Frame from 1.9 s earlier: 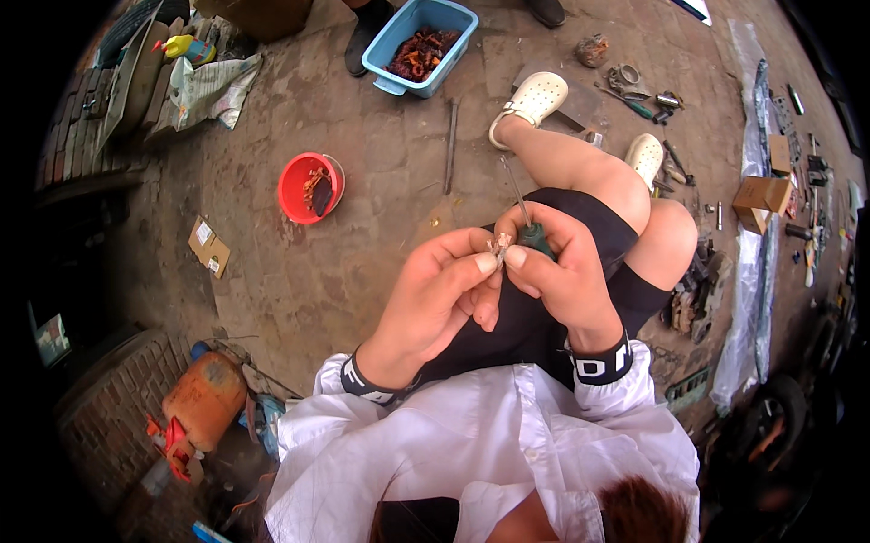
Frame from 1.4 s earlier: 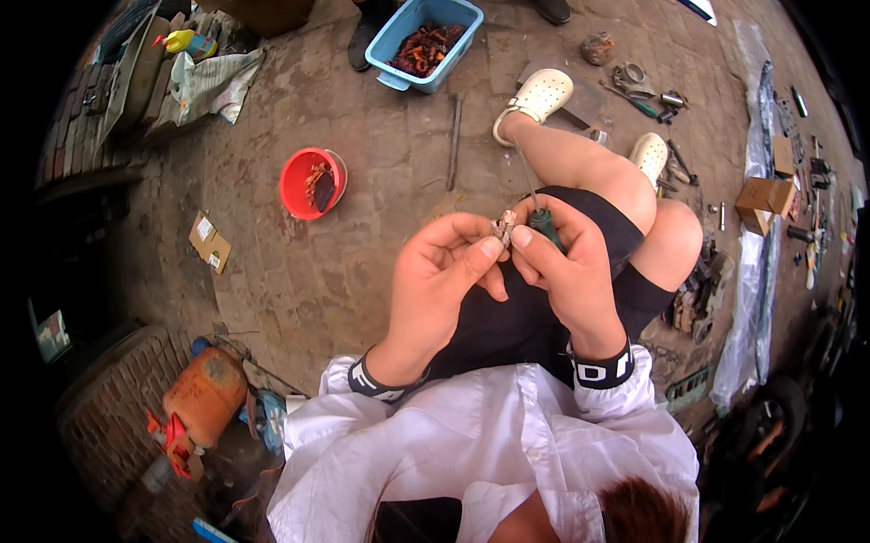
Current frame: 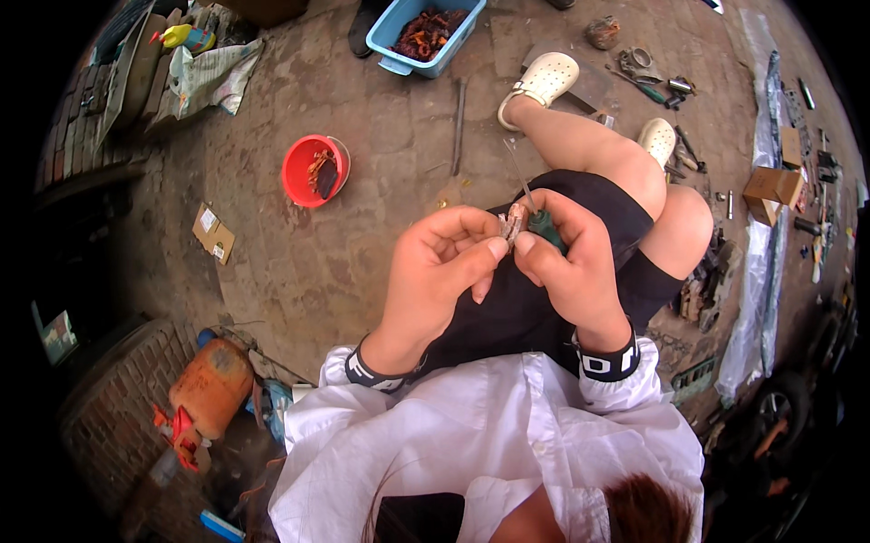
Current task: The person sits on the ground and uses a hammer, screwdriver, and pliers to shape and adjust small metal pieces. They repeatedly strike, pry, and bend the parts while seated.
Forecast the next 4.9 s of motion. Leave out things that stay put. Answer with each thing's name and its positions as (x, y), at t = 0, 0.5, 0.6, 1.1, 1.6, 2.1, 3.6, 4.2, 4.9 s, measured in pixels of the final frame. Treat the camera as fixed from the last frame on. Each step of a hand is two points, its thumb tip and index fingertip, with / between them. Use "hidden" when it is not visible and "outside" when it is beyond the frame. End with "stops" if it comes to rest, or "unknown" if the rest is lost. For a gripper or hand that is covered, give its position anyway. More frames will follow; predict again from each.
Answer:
small copper-colored metal piece: (513, 224) (499, 213) (474, 196) (467, 179) (460, 185) (523, 178) (632, 69) (589, 56) (580, 93)
short green-handled screwdriver: (537, 217) (532, 217) (535, 213) (507, 229) (505, 231) (599, 186) (616, 108) stops
small steel knife: hidden hidden hidden hidden hidden hidden (551, 139) (559, 135) (582, 109)
left hand: (497, 245)/(501, 235) (483, 231)/(493, 231) (469, 216)/(474, 213) (449, 208)/(450, 190) (442, 209)/(447, 199) (495, 194)/(498, 188) (615, 80)/(605, 79) (583, 59)/(577, 61) (568, 95)/(559, 91)
right hand: (514, 240)/(508, 227) (510, 232)/(507, 212) (528, 222)/(524, 199) (518, 262)/(501, 214) (514, 257)/(499, 208) (579, 197)/(584, 160) (562, 148)/(563, 138) (559, 145)/(567, 144) (581, 118)/(581, 122)

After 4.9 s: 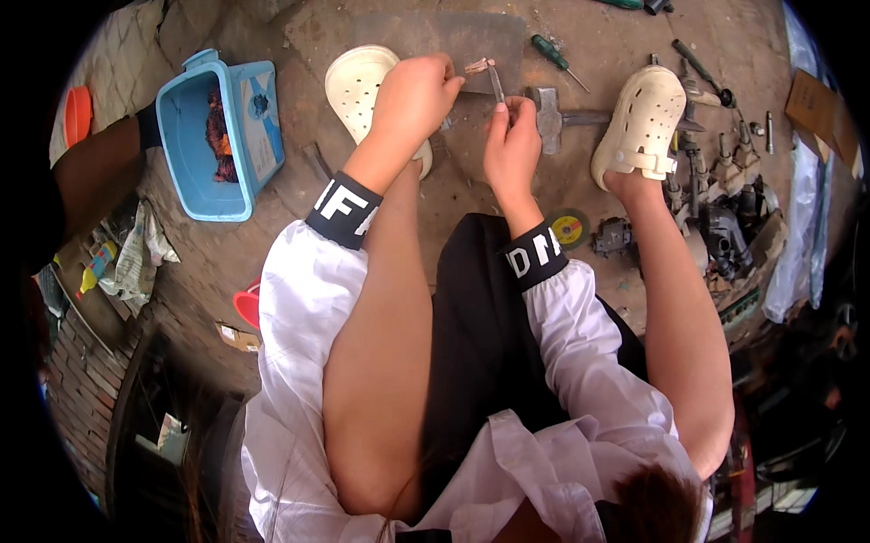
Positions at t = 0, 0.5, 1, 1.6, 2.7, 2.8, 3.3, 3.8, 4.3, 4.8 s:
small copper-colored metal piece: (477, 65) (471, 68) (440, 80) stops
small steel knife: (496, 84) (503, 78) (459, 70) (453, 97) (441, 93) (441, 93) (446, 94) stops
left hand: (458, 82)/(442, 82) (451, 123)/(447, 122) (438, 127)/(443, 126) (444, 133)/(445, 113) (440, 132)/(436, 120) (440, 132)/(436, 121) (436, 140)/(434, 130) (442, 133)/(446, 111) (444, 135)/(447, 114) (442, 133)/(438, 132)
right hand: (500, 106)/(503, 108) (493, 89)/(506, 78) (453, 82)/(461, 75) (451, 116)/(455, 126) (430, 114)/(433, 126) (431, 115)/(433, 126) (423, 121)/(438, 127) (426, 118)/(442, 125) (426, 125)/(445, 112) (438, 111)/(446, 123)

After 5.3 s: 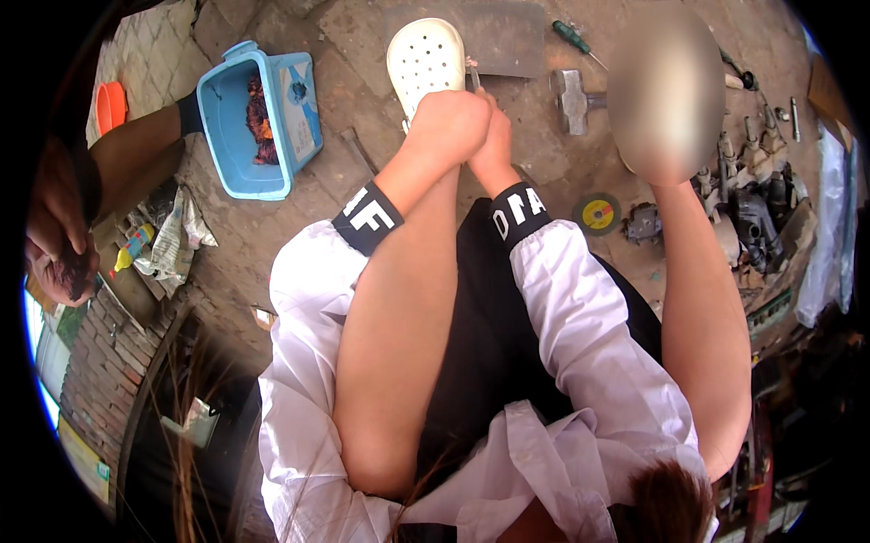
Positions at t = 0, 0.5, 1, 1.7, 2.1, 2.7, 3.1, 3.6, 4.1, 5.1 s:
small copper-colored metal piece: (470, 64) (470, 64) (470, 64) (470, 64) (470, 64) (470, 64) (470, 64) (470, 64) (470, 66) (421, 55)
small steel knife: (476, 80) (473, 80) (474, 81) (471, 80) (472, 81) (478, 77) (477, 79) (489, 79) (481, 46) (510, 44)
left hand: (475, 113)/(468, 110) (473, 114)/(468, 108) (470, 117)/(467, 111) (467, 118)/(465, 113) (472, 115)/(468, 110) (476, 111)/(474, 102) (475, 111)/(472, 105) (460, 114)/(465, 102) (467, 116)/(473, 110) (430, 81)/(423, 82)
right hand: (468, 96)/(470, 108) (454, 105)/(469, 109) (453, 105)/(466, 107) (452, 107)/(469, 111) (452, 107)/(469, 110) (455, 104)/(473, 111) (455, 105)/(471, 107) (486, 94)/(486, 107) (477, 69)/(488, 62) (449, 81)/(467, 74)

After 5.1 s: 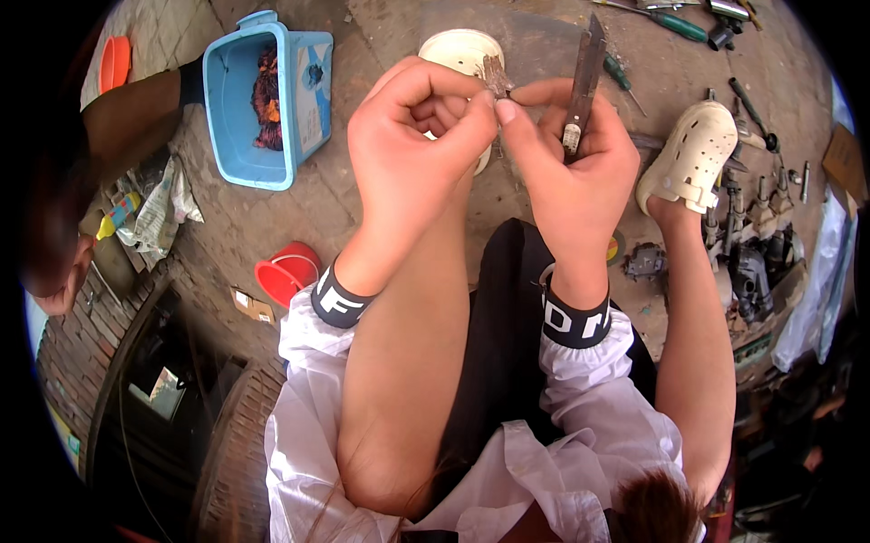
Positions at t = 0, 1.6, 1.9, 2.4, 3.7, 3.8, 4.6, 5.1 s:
small copper-colored metal piece: (496, 77) (515, 96) (511, 99) (502, 106) (518, 90) (518, 91) (509, 97) (517, 88)
small steel knife: (585, 84) (576, 63) (570, 63) (555, 66) (580, 64) (586, 67) stops
left hand: (487, 103)/(479, 103) (504, 116)/(504, 111) (495, 110)/(500, 104) (493, 118)/(490, 123) (503, 112)/(501, 97) (501, 112)/(499, 98) (498, 106)/(503, 100) (498, 104)/(504, 99)
right hand: (509, 109)/(529, 104) (528, 91)/(524, 97) (524, 93)/(519, 99) (510, 100)/(504, 99) (544, 81)/(524, 82) (544, 82)/(527, 87) (528, 88)/(521, 92) (534, 87)/(525, 90)

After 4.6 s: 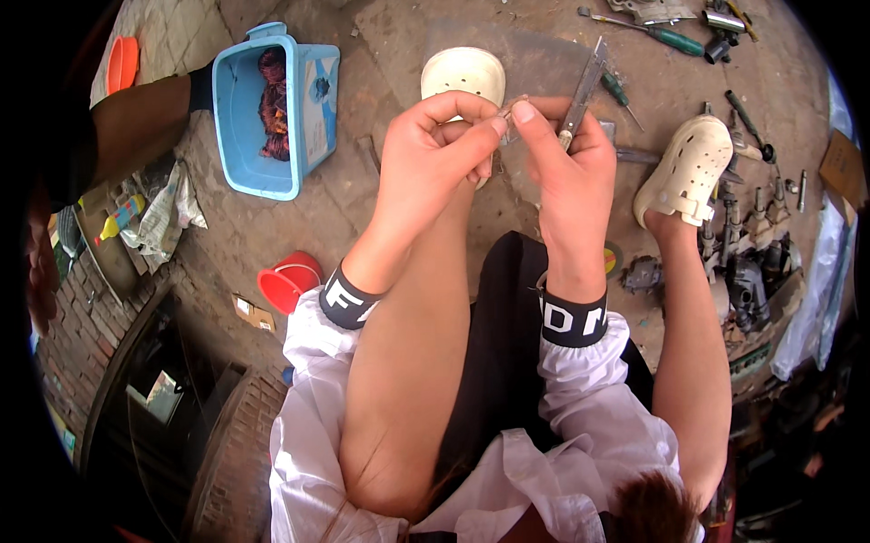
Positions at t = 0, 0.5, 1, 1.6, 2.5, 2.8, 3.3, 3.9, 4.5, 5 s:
small copper-colored metal piece: (508, 117) (516, 107) (516, 114) (534, 100) (529, 99) (529, 99) (529, 99) (529, 99) (529, 99) hidden
small steel knife: (585, 91) (586, 92) (585, 92) (578, 106) (538, 117) (535, 114) (529, 107) (528, 106) (527, 111) outside
left hand: (498, 125)/(503, 118) (498, 123)/(504, 118) (498, 124)/(508, 125) (461, 107)/(484, 103) (516, 168)/(522, 167) (506, 167)/(517, 159) (516, 149)/(521, 141) (525, 148)/(519, 138) (488, 105)/(487, 94) (424, 224)/(422, 211)
right hand: (527, 108)/(520, 111) (533, 106)/(525, 109) (535, 110)/(524, 110) (544, 102)/(539, 102) (537, 135)/(529, 145) (529, 131)/(525, 148) (521, 123)/(514, 136) (504, 128)/(513, 131) (524, 127)/(522, 140) outside/(672, 18)

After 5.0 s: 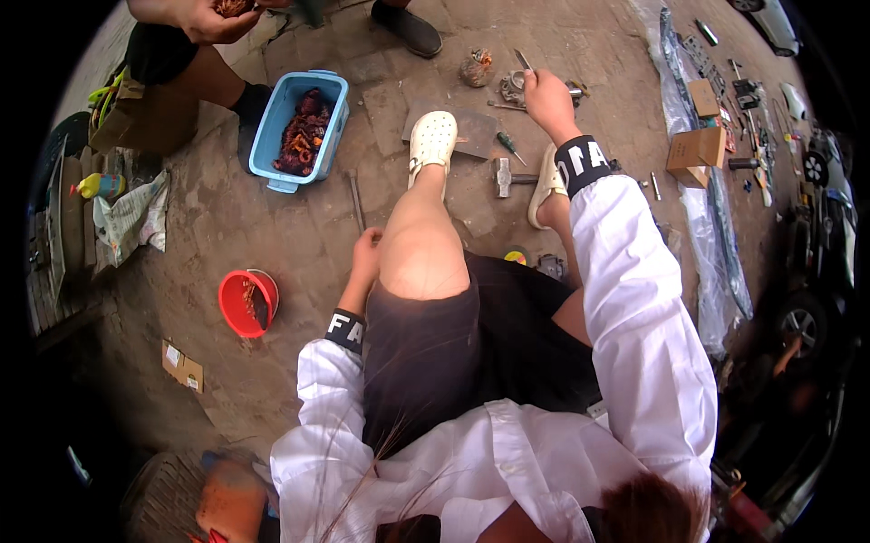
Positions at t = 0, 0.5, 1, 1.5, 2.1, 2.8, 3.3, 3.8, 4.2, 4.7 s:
small steel knife: (525, 62) (515, 74) (466, 165) (464, 161) stops
left hand: (387, 239)/(384, 233) (374, 269)/(371, 260) (368, 266)/(371, 260) (378, 260)/(377, 259) unknown
right hand: (525, 73)/(530, 86) (518, 83)/(528, 92) (463, 170)/(462, 179) (463, 168)/(457, 178) (464, 164)/(460, 177) (459, 165)/(457, 178) stops

